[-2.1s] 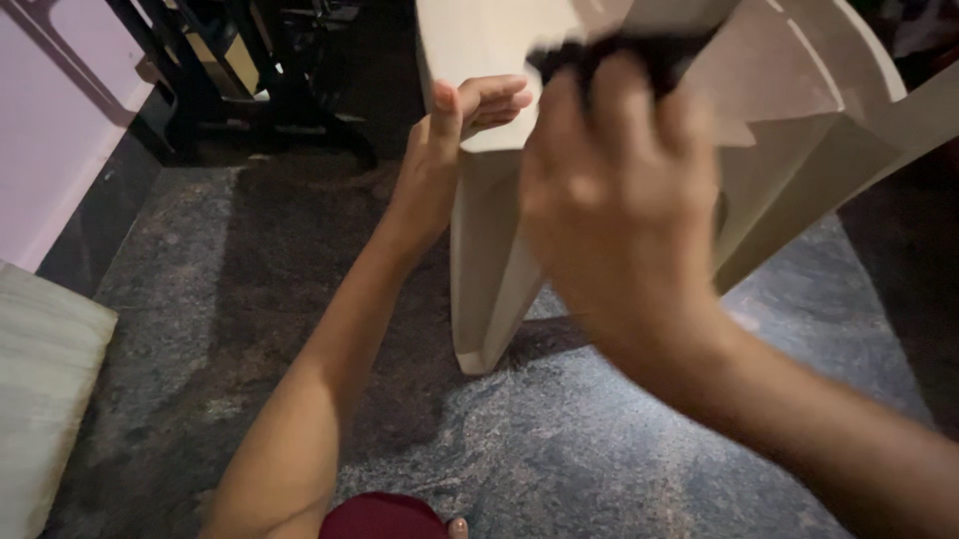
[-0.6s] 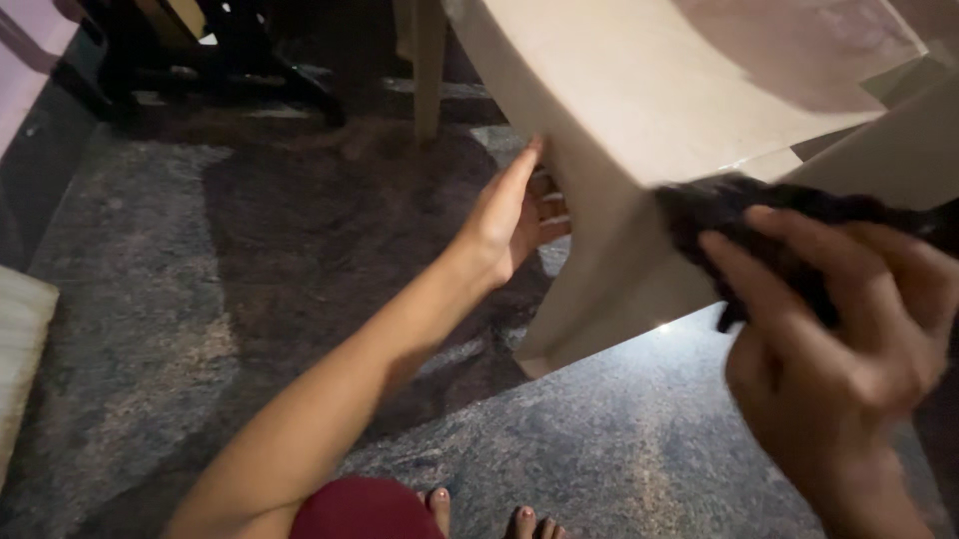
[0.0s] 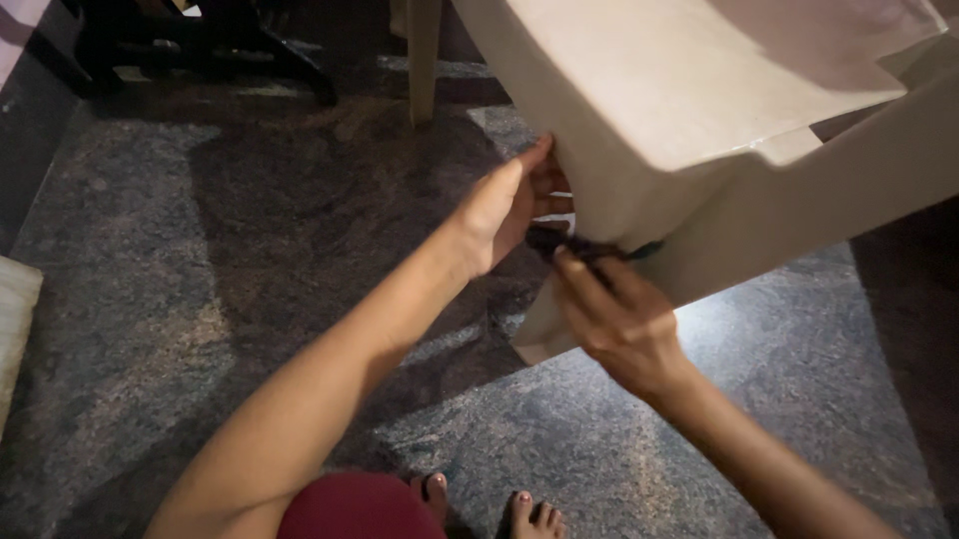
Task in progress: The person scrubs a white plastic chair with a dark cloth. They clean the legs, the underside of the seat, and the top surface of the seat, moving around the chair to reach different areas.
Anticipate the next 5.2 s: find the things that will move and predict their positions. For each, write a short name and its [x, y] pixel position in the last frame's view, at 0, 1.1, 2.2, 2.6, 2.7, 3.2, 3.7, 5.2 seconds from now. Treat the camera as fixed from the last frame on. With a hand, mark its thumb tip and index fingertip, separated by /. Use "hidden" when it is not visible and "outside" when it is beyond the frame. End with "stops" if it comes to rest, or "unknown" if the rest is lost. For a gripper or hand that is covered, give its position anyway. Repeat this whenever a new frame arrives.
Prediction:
dark cloth: [584, 249] [698, 191] [587, 272] [635, 249] [725, 184] [591, 290] [893, 144] [636, 300]
left hand: [545, 134]/[587, 177] [612, 188]/[614, 185] [548, 161]/[604, 195] [554, 160]/[604, 189] [555, 159]/[605, 190] [558, 164]/[612, 188] [554, 163]/[604, 191] [562, 166]/[606, 181]
right hand: [580, 291]/[560, 268] [692, 212]/[684, 210] [591, 299]/[572, 283] [648, 267]/[641, 257] [713, 216]/[715, 208] [603, 320]/[586, 300] [849, 209]/[834, 180] [638, 320]/[623, 302]

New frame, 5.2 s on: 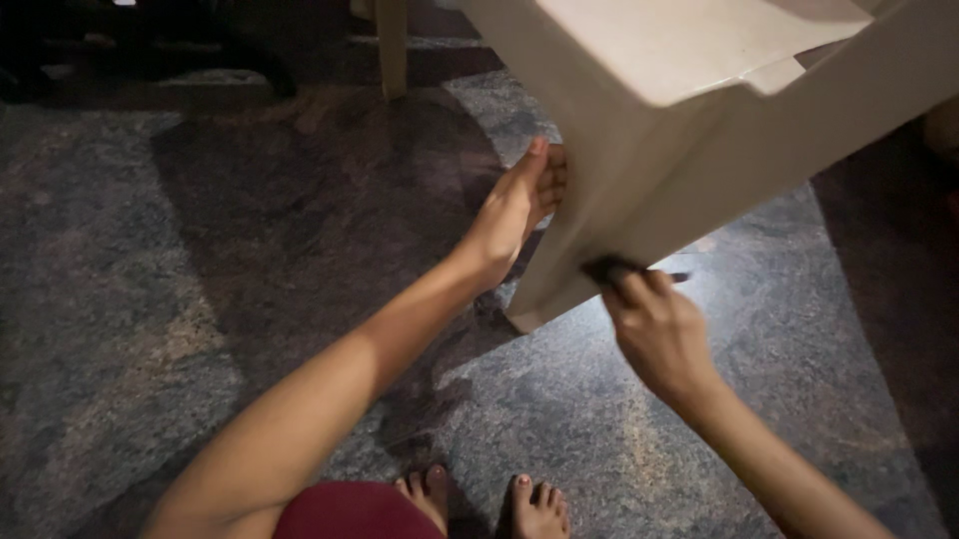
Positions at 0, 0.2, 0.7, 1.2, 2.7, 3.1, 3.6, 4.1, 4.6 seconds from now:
dark cloth: [617, 271] [597, 278] [587, 241] [550, 291] [594, 241] [541, 303] [613, 216] [546, 309] [674, 210]
left hand: [535, 139]/[581, 153] [534, 141]/[580, 154] [529, 133]/[582, 162] [529, 137]/[586, 162] [526, 186]/[557, 225] [529, 194]/[559, 235] [516, 176]/[555, 213] [510, 176]/[553, 202] [538, 186]/[562, 227]
right hand: [621, 292]/[605, 274] [612, 312]/[602, 290] [589, 269]/[566, 251] [564, 315]/[546, 303] [591, 270]/[571, 259] [550, 331]/[522, 314] [600, 251]/[588, 240] [548, 340]/[534, 324] [658, 250]/[642, 254]

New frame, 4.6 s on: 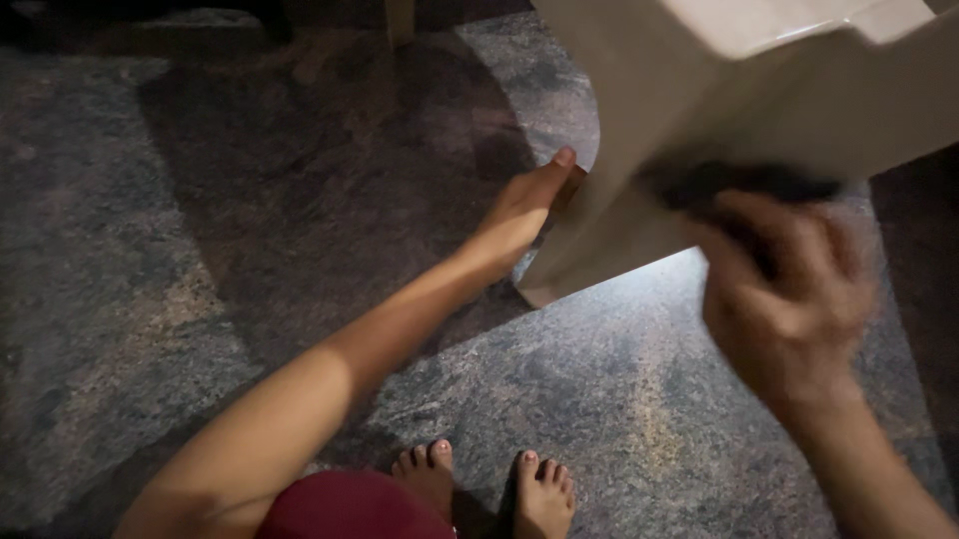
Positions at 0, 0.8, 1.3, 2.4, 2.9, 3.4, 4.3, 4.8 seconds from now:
dark cloth: [727, 187] [571, 299] [577, 250] [548, 324] [541, 293] [545, 311] [546, 299] [556, 337]
right hand: [703, 234]/[684, 237] [572, 332]/[558, 316] [590, 293]/[563, 271] [573, 347]/[552, 322] [554, 326]/[530, 300] [568, 341]/[541, 315] [567, 333]/[543, 307] [583, 342]/[561, 327]

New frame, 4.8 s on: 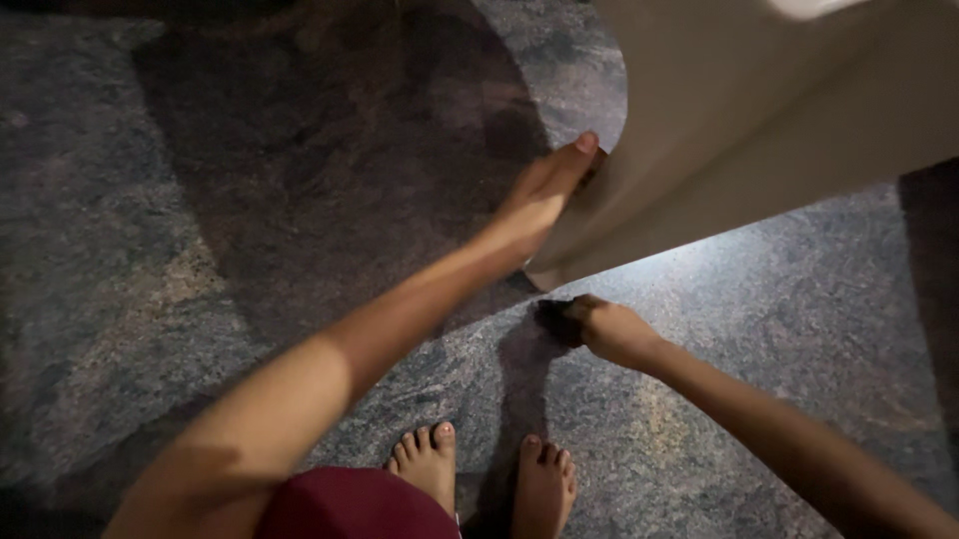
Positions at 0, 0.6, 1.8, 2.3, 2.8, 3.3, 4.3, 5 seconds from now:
dark cloth: [559, 319] [621, 203] [549, 286] [688, 189] [612, 221] [558, 268] [616, 215] [544, 280]
right hand: [586, 325]/[564, 308] [621, 233]/[592, 209] [569, 319]/[545, 301] [693, 230]/[667, 235] [605, 271]/[594, 248] [554, 306]/[554, 289] [607, 249]/[579, 230] [553, 308]/[534, 293]

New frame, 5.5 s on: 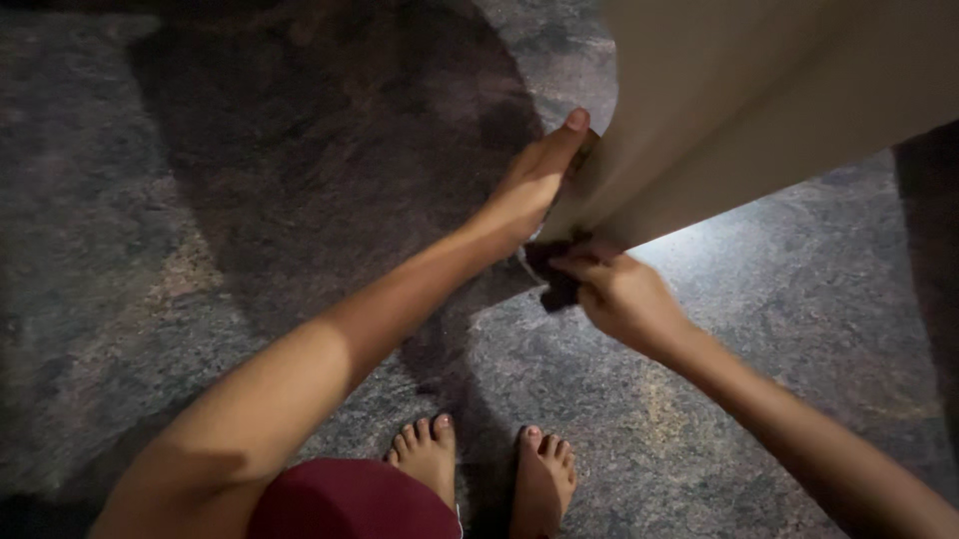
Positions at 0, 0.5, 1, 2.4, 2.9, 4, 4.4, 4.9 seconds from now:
dark cloth: [556, 269] [738, 76] [593, 216] [819, 72] [616, 219] [742, 57] [594, 186] [577, 240]
right hand: [591, 288]/[561, 266] [793, 111]/[778, 49] [588, 250]/[560, 229] [891, 161]/[870, 85] [622, 268]/[596, 233] [719, 114]/[710, 70] [598, 233]/[571, 203] [591, 259]/[571, 242]

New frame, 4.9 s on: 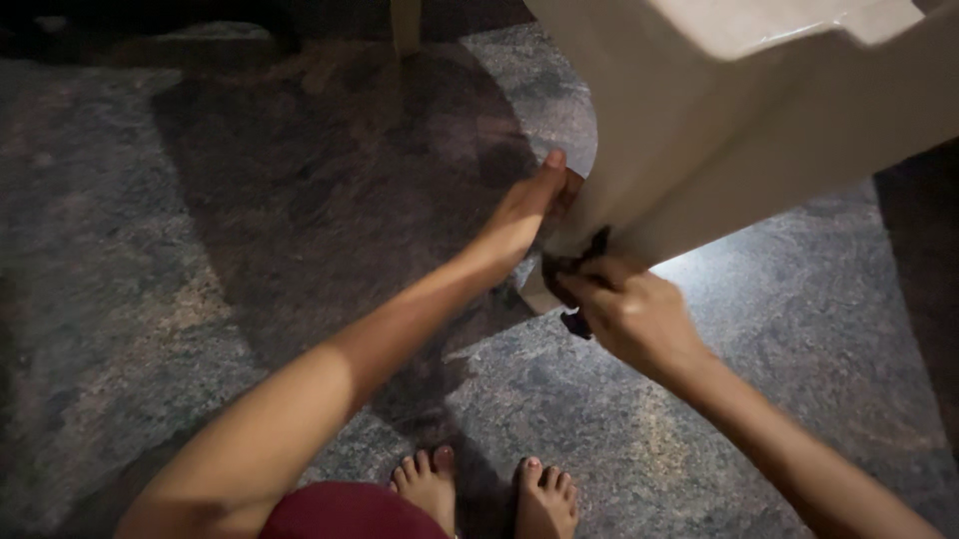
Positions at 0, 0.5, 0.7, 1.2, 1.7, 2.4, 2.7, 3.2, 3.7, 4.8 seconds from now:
dark cloth: [571, 275] [661, 177] [621, 226] [556, 297] [823, 139] [559, 287] [562, 295] [576, 261] [542, 300] [546, 318]
right hand: [585, 294]/[565, 277] [683, 173]/[680, 173] [625, 247]/[622, 238] [576, 304]/[564, 293] [797, 183]/[778, 171] [573, 313]/[565, 298] [585, 315]/[565, 302] [586, 288]/[557, 274] [560, 336]/[525, 309] [567, 342]/[556, 329]

